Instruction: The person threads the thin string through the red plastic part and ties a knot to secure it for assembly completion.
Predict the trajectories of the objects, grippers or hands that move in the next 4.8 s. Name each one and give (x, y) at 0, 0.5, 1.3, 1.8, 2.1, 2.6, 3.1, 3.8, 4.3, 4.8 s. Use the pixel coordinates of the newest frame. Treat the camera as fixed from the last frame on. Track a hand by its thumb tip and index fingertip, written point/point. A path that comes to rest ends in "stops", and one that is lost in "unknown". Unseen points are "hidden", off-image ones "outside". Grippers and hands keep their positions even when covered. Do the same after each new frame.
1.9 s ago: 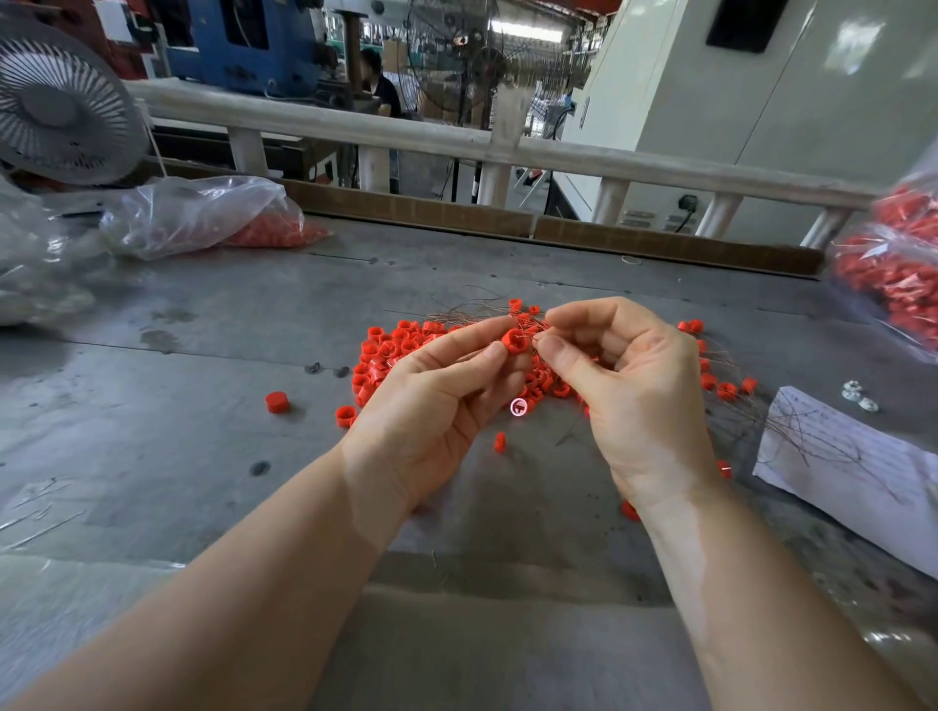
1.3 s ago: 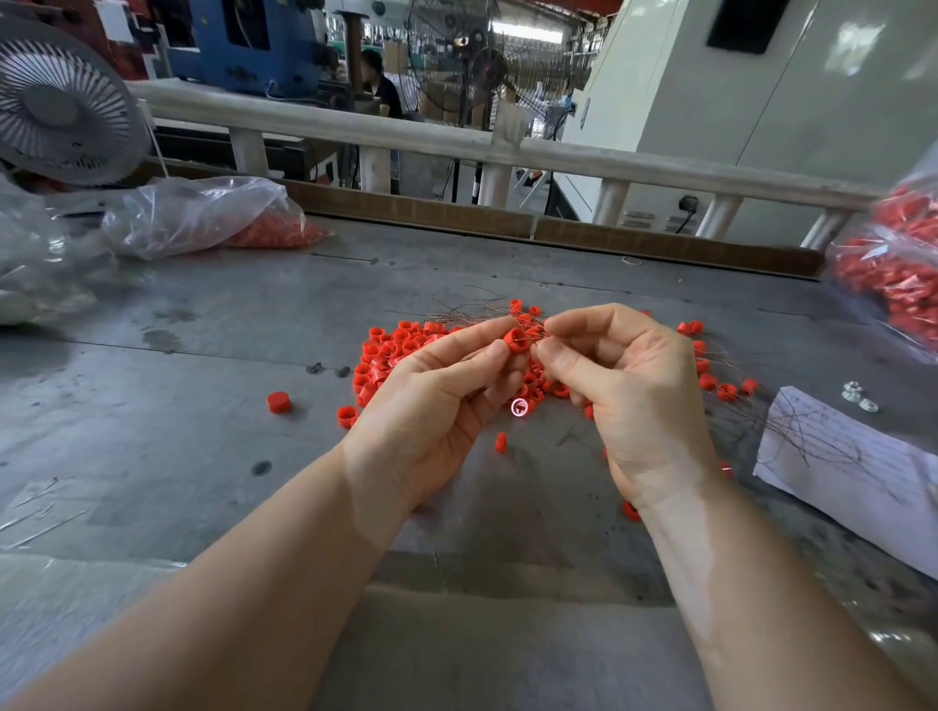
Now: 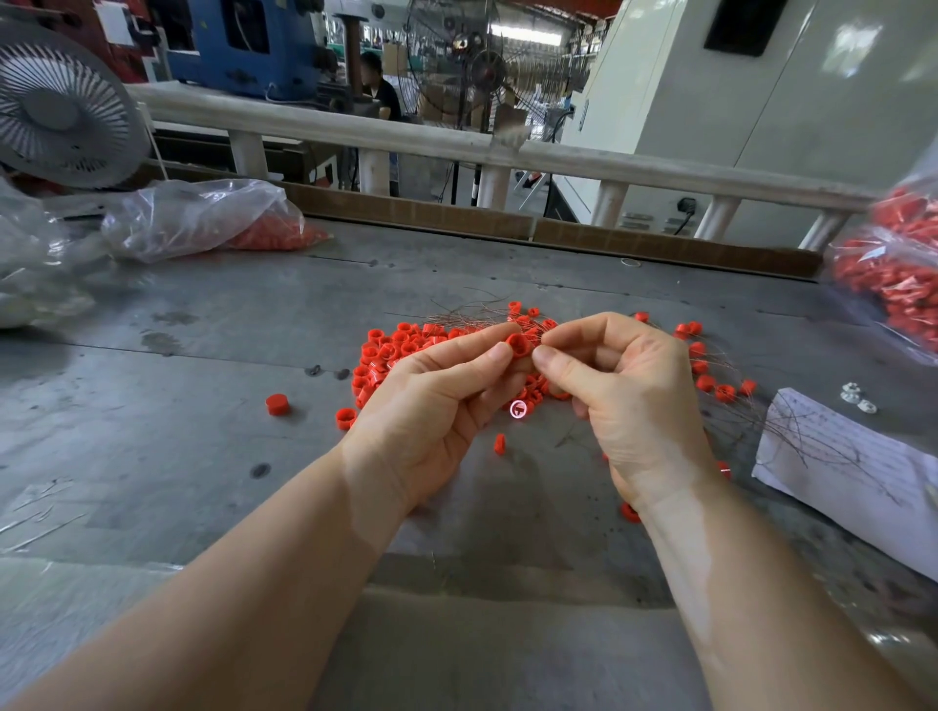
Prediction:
left hand: (511, 357)/(532, 333) (508, 352)/(532, 331) (524, 356)/(541, 350) (522, 364)/(528, 359) (516, 359)/(516, 326) (519, 358)/(526, 318) (525, 355)/(539, 346) (518, 356)/(532, 343) (516, 355)/(509, 307) (517, 355)/(517, 304)

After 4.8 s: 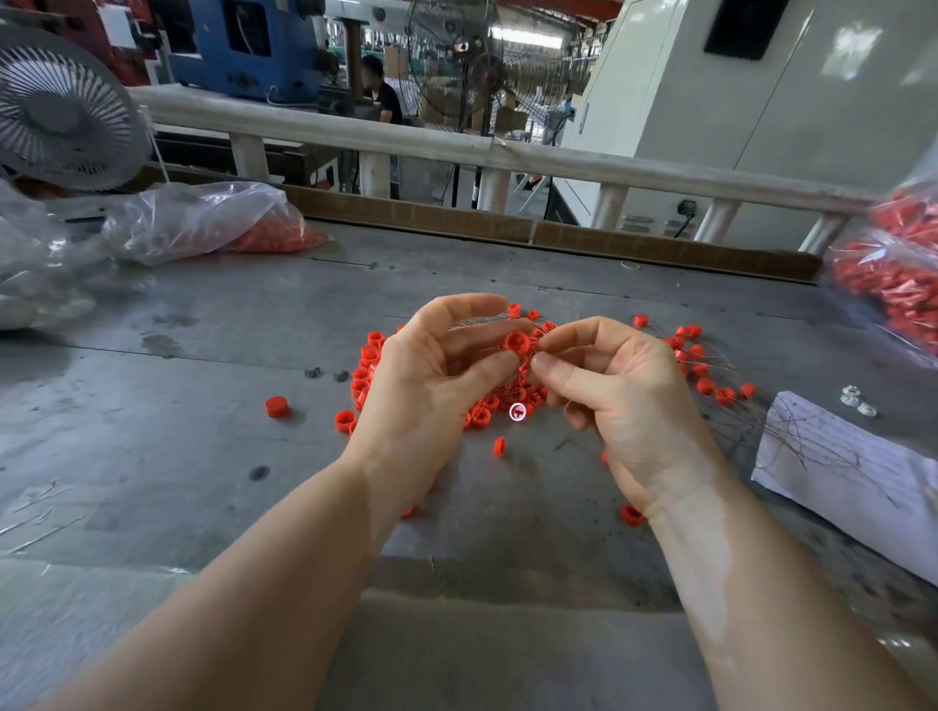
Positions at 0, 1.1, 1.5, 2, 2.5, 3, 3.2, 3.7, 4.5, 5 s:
left hand: (516, 358)/(516, 308) (523, 370)/(515, 311) (530, 371)/(518, 312) (519, 358)/(521, 304) (521, 354)/(521, 310) (522, 352)/(526, 301) (521, 351)/(522, 300) (518, 352)/(523, 312) (515, 359)/(516, 319) (523, 367)/(528, 314)
right hand: (524, 361)/(541, 350) (527, 362)/(543, 348) (526, 362)/(543, 350) (533, 357)/(554, 343) (545, 359)/(553, 344) (548, 358)/(556, 342) (550, 357)/(557, 341) (540, 354)/(554, 342) (525, 353)/(531, 344) (531, 346)/(539, 336)

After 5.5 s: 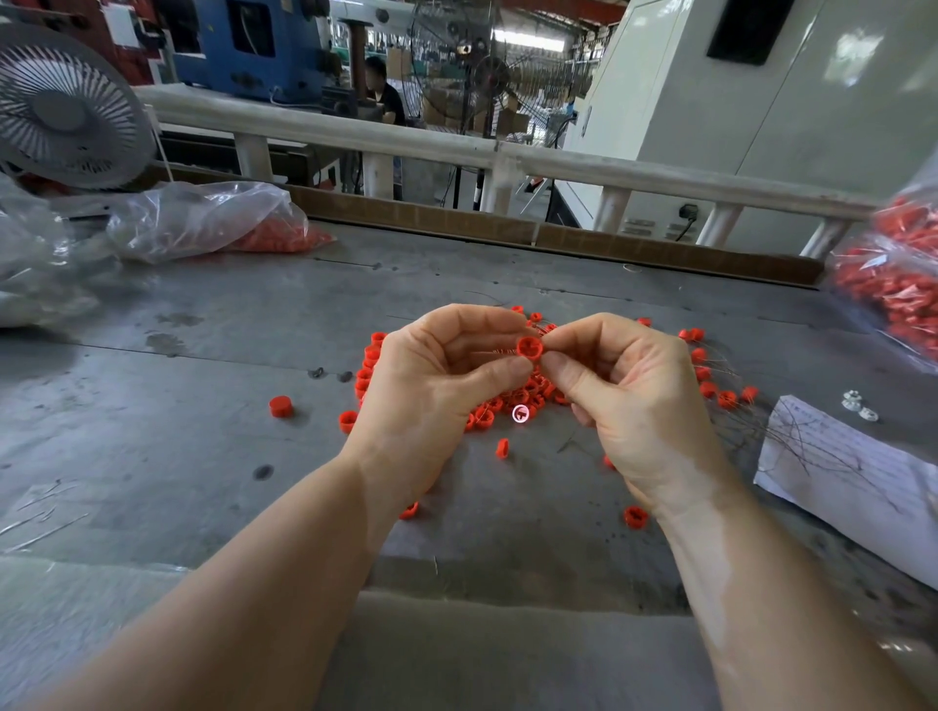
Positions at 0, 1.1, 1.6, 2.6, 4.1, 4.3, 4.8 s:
thin brown string: (544, 347) (545, 342) (540, 344) (543, 348) (652, 559) (652, 560) (544, 355)
left hand: (534, 372)/(530, 327) (519, 359)/(534, 338) (524, 345)/(546, 317) (517, 351)/(543, 326) (527, 370)/(559, 334) (524, 374)/(558, 337) (516, 358)/(547, 330)

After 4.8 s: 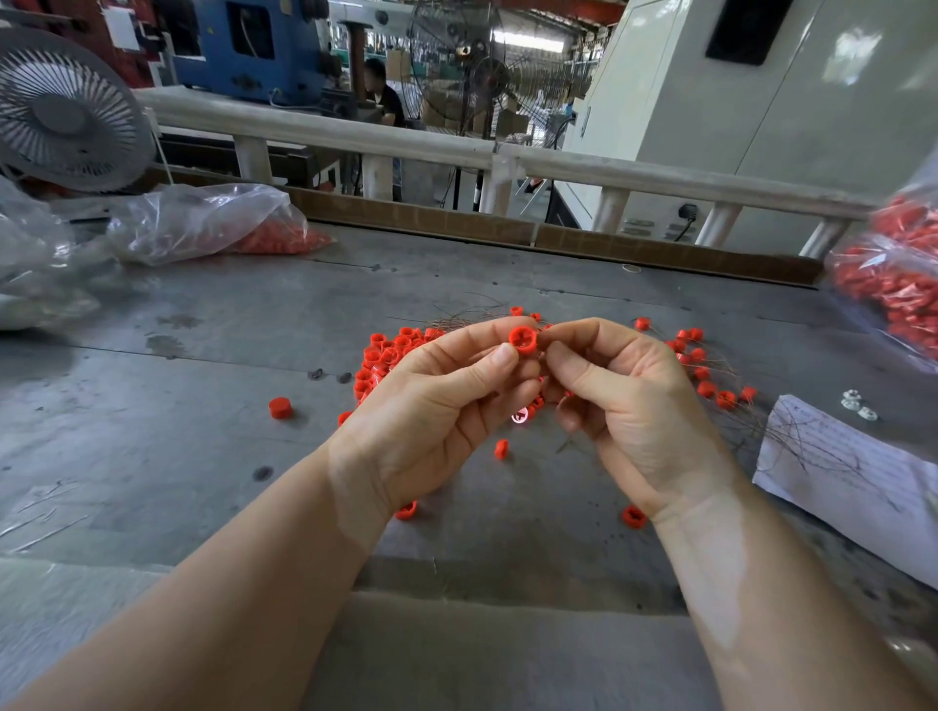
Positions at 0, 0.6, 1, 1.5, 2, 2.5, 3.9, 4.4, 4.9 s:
red plastic cap: (523, 339) (518, 340) (502, 329) (498, 331) (503, 335) (517, 343) stops
thin brown string: (542, 355) (537, 358) (524, 379) (519, 414) (514, 451) (520, 458) (527, 490) stops
red plastic plug: (501, 449) (501, 449) (501, 449) (499, 447) (543, 358) (554, 344) (525, 344) (535, 340) (532, 341)
left hand: (515, 357)/(545, 330) (513, 355)/(538, 330) (497, 340)/(525, 320) (494, 343)/(517, 323) (500, 348)/(523, 329) (512, 354)/(533, 335) (523, 363)/(538, 340) stops
right hand: (544, 352)/(530, 347) (542, 361)/(541, 348) (517, 380)/(527, 369) (485, 454)/(479, 444) (539, 360)/(541, 345) (550, 344)/(552, 330) (525, 353)/(517, 332) (536, 340)/(534, 338) (530, 346)/(539, 337)

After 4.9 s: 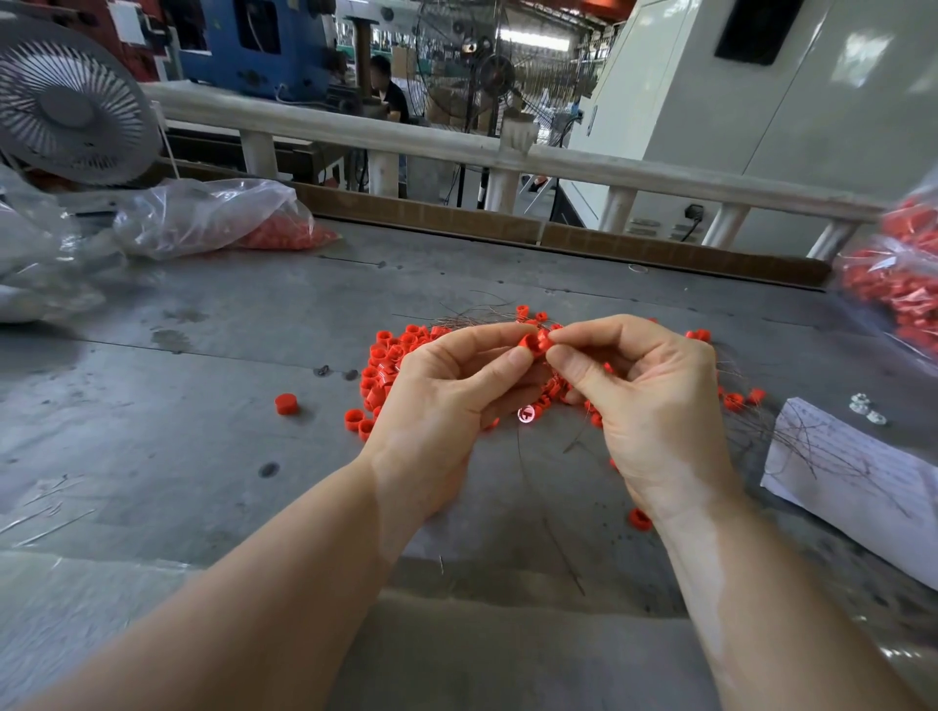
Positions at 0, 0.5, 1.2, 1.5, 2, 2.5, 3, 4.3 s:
thin brown string: (533, 491) (534, 489) (533, 489) (535, 495) (543, 513) (537, 519) (528, 512) (517, 513)
red plastic plug: (544, 340) (559, 329) (569, 322) (544, 338) (543, 342) stops
right hand: (540, 346)/(550, 336) (560, 338)/(563, 329) (580, 331)/(569, 324) (546, 338)/(550, 340) (555, 343)/(551, 345) (551, 348)/(548, 352) (548, 351)/(542, 352) (542, 356)/(540, 353)

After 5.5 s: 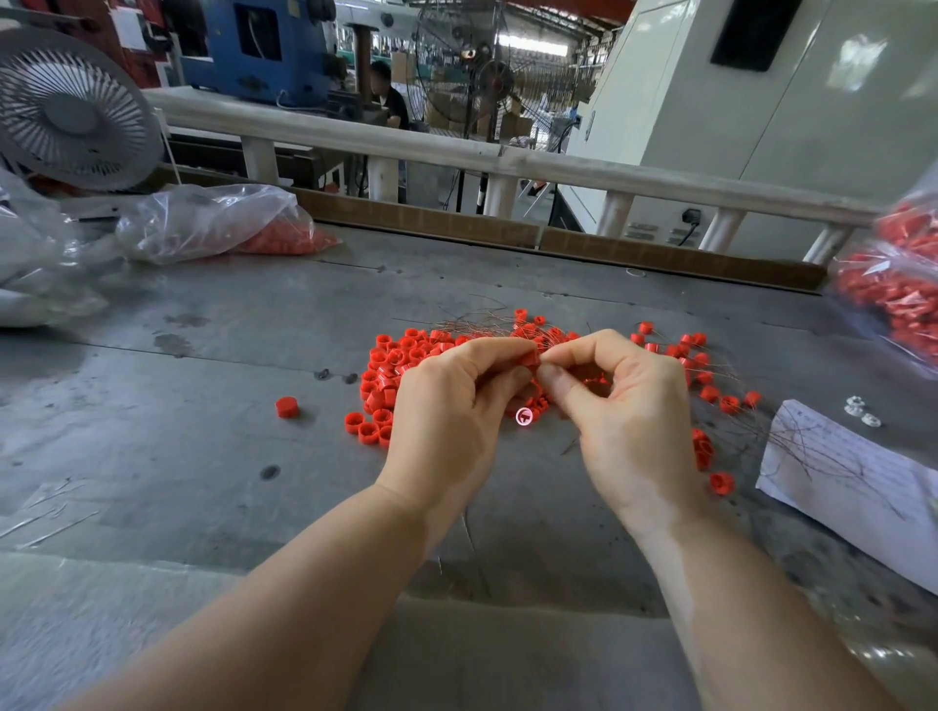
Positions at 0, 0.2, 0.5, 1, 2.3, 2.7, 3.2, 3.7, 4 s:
red plastic cap: (531, 359) (528, 360) (528, 361) (511, 351) (527, 355) (528, 354) (530, 352) stops
thin brown string: (466, 525) (465, 524) (466, 525) (538, 476) hidden hidden (569, 383) (644, 480) (635, 485)
left hand: (524, 362)/(541, 331) (521, 366)/(538, 338) (520, 369)/(540, 342) (531, 360)/(536, 336) (533, 362)/(558, 349) (527, 358)/(549, 346) (539, 368)/(556, 331) (561, 367)/(552, 345) (563, 367)/(540, 351)
right hand: (533, 364)/(532, 362) (534, 362)/(530, 359) (536, 365)/(528, 365) (543, 363)/(515, 354) (545, 355)/(531, 347) (537, 360)/(525, 340) (539, 362)/(541, 347) (545, 371)/(527, 358) (544, 373)/(525, 359)

